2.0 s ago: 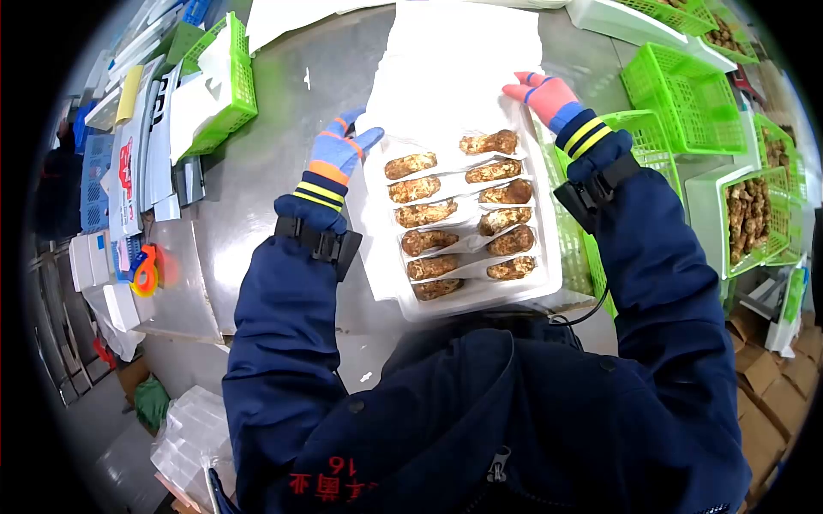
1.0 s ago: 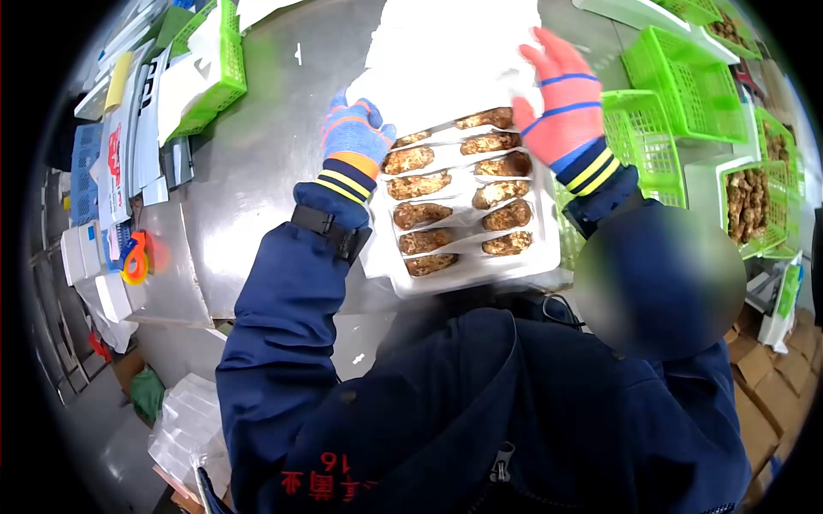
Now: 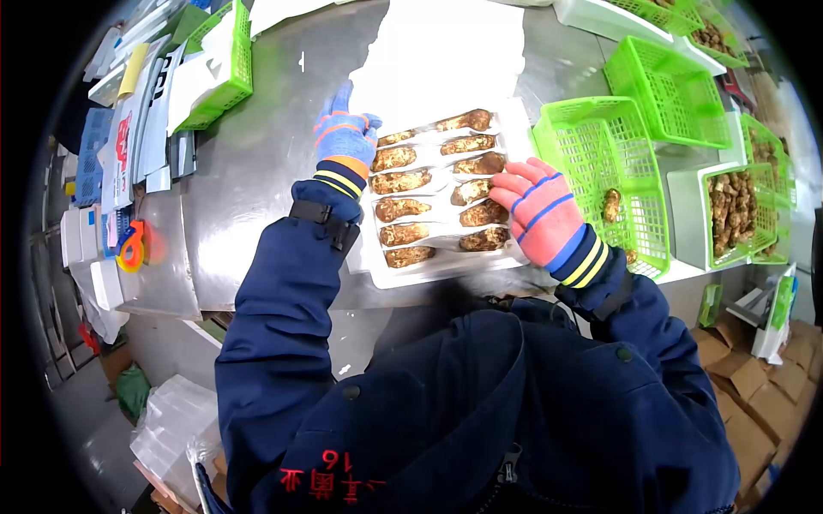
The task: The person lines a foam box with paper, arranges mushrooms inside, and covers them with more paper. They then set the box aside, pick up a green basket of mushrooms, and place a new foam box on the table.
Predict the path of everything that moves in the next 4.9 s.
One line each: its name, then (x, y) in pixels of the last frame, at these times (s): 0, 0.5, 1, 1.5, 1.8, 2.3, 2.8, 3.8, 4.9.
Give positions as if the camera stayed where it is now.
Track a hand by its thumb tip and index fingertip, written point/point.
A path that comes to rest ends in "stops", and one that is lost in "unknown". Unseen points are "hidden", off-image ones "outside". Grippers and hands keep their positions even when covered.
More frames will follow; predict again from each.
pleated white paper strip: (437, 172) (432, 170) (435, 160) (431, 163) (425, 163) (432, 157) (425, 158) (422, 163) (430, 153)
plump brown mushroom: (612, 206) (612, 206) (612, 206) (612, 206) (612, 200) (413, 100) (385, 115) stops
mottled brown mushroom: (630, 257) (630, 257) (630, 257) (630, 257) hidden hidden hidden (620, 250) (458, 86)
left hand: (368, 129)/(373, 123) (366, 132)/(373, 126) (363, 131)/(371, 103) (367, 128)/(356, 85) (365, 129)/(353, 86) (357, 124)/(352, 91) (374, 123)/(372, 107) (360, 125)/(355, 90) (369, 124)/(377, 107)
right hand: (511, 221)/(498, 196) (496, 194)/(484, 171) (479, 148)/(468, 122) (666, 231)/(665, 225) (611, 210)/(612, 209) (427, 112)/(417, 85) (455, 90)/(441, 73) (617, 256)/(625, 239) (492, 93)/(479, 77)

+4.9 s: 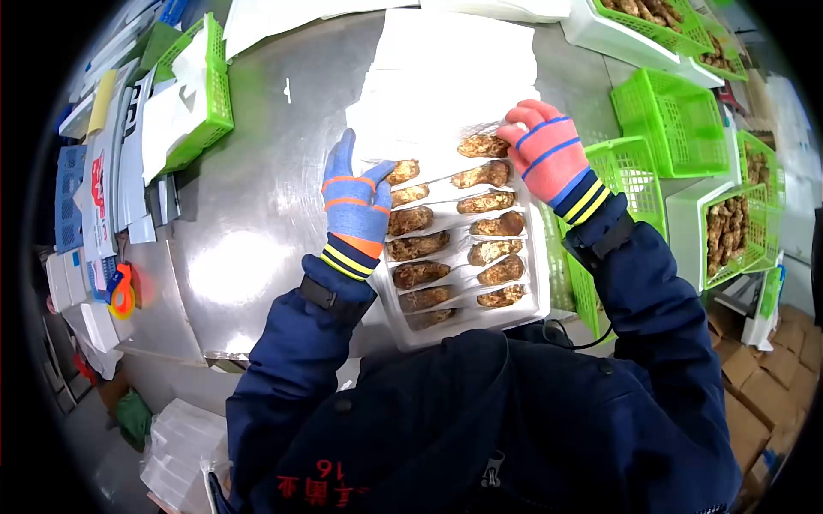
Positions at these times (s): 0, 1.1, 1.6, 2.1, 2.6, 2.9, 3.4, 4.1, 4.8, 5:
pleated white paper strip: (450, 216) (459, 206) (453, 218) (462, 222) (466, 225) (471, 232) (465, 230) (456, 228) (459, 231) (459, 235)
mottled brown mushroom: (484, 145) (454, 151) (454, 151) (454, 151) (454, 151) (454, 151) (454, 151) hidden hidden hidden
brown and cream mushroom: (597, 304) (597, 304) (597, 304) (597, 304) (597, 304) (597, 304) (597, 296) (428, 152) (429, 156) (436, 156)
left hand: (380, 183)/(388, 163) (381, 154)/(336, 85) (431, 218)/(427, 152) (437, 209)/(441, 168) (436, 204)/(439, 165) (430, 198)/(435, 162) (437, 209)/(436, 166) (432, 218)/(424, 180) (429, 218)/(429, 176) (406, 231)/(411, 179)
right hand: (517, 150)/(505, 132) (482, 118)/(457, 75) (503, 185)/(491, 177) (467, 188)/(457, 173) (606, 163)/(600, 154) (614, 294)/(619, 283) (593, 308)/(599, 297) (456, 152)/(444, 137) (457, 167)/(444, 154) (475, 173)/(459, 157)

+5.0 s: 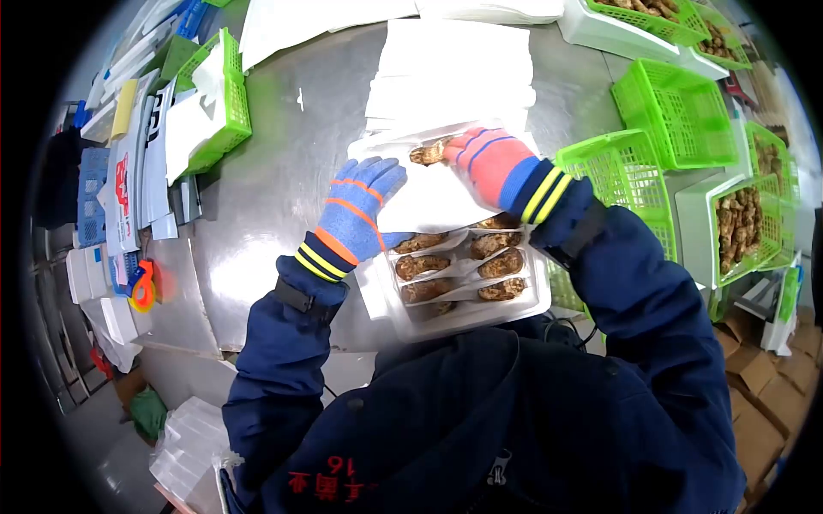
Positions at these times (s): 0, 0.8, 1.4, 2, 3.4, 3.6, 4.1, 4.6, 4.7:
pleated white paper strip: (453, 226) (451, 209) (451, 205) (452, 214) (453, 226) (453, 228) stops
left hand: (403, 224)/(405, 174) (366, 163)/(363, 147) (398, 171)/(392, 123) (392, 180)/(396, 155) (417, 176)/(429, 150) (397, 184)/(397, 153) (385, 180)/(389, 149) (371, 178)/(372, 153) (373, 180)/(374, 157)
right hand: (468, 168)/(452, 154) (503, 143)/(511, 135) (518, 146)/(498, 101) (492, 157)/(487, 141) (478, 163)/(466, 147) (489, 168)/(471, 141) (488, 168)/(472, 141) (414, 173)/(378, 151) (409, 174)/(381, 149)

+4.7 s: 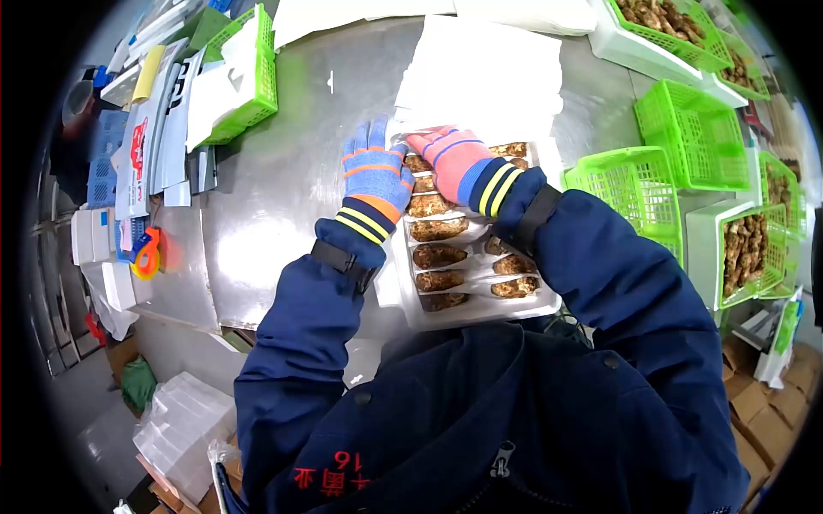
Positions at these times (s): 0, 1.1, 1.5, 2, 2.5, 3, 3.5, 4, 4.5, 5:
white foam box: (473, 227) (473, 227) (473, 227) (473, 227) (473, 227) (473, 227) (473, 227) (472, 219) (473, 205) (249, 292)
white liner paper sheet: (390, 276) (390, 276) (390, 276) (390, 276) (466, 227) (467, 236) (424, 293) (462, 268) (461, 225) (224, 330)
left hand: (401, 166)/(403, 144) (402, 162)/(402, 148) (432, 203)/(439, 159) (445, 226)/(448, 185) (385, 291)/(409, 304) (359, 274)/(369, 263) (382, 362)/(357, 320) (511, 334)/(503, 289) (434, 305)/(406, 271) (265, 402)/(232, 371)
right hand: (437, 164)/(411, 136) (437, 166)/(427, 147) (524, 178)/(502, 151) (517, 198)/(505, 165) (551, 303)/(546, 301) (602, 262)/(583, 237) (507, 331)/(510, 307) (540, 292)/(547, 270) (539, 292)/(542, 277) (333, 368)/(331, 331)

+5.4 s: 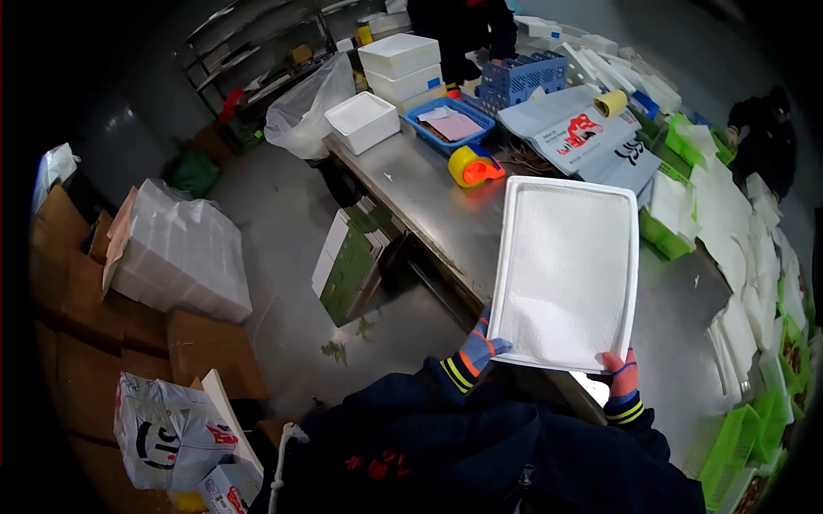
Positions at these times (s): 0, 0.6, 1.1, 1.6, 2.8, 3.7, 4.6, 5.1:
white foam box: (564, 272) (361, 117) (352, 102) (355, 108) hidden hidden hidden hidden
white liner paper sheet: (564, 270) (355, 107) (349, 94) (350, 100) hidden hidden hidden hidden
green plastic basket: (727, 460) (727, 460) (727, 460) (727, 460) (727, 460) (727, 460) (797, 388) (784, 419)
left hand: (507, 344)/(497, 304) (336, 142)/(349, 143) (336, 104)/(347, 112) (331, 117)/(333, 125) (574, 374)/(580, 376) (721, 404)/(732, 386) (775, 371)/(775, 362) (772, 390)/(768, 387)
right hand: (605, 356)/(615, 329) (543, 228)/(539, 220) (476, 189)/(482, 188) (452, 172)/(456, 169) (540, 475)/(553, 471) (696, 494)/(686, 506) unknown

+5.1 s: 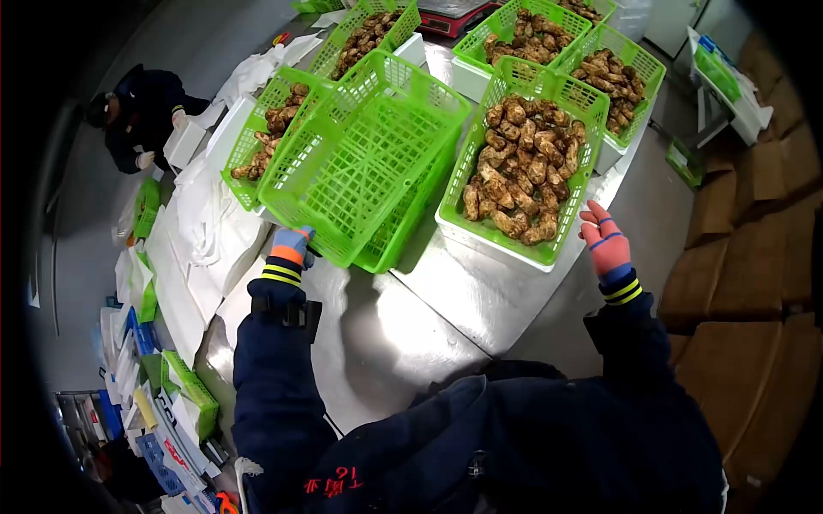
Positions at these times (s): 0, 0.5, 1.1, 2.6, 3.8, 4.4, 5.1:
green plastic basket: (364, 154) (374, 163) (367, 167) (281, 308) stops
green basket of mushrooms: (525, 164) (522, 161) (523, 171) (423, 286) (448, 307) (441, 297) (441, 297)
white foam box with printed label: (504, 231) (504, 229) (487, 239) (385, 411) (300, 396) (342, 455) (292, 472)
left hand: (311, 224)/(310, 230) (330, 248)/(342, 253) (313, 241)/(312, 241) (343, 352)/(355, 324) (355, 411)/(319, 391) (285, 500)/(283, 487) (262, 502)/(258, 493)
right hand: (585, 226)/(591, 203) (564, 197)/(577, 191) (578, 205)/(580, 201) (504, 343)/(496, 301) (481, 352)/(484, 342) (329, 442)/(294, 405) (285, 495)/(267, 467)

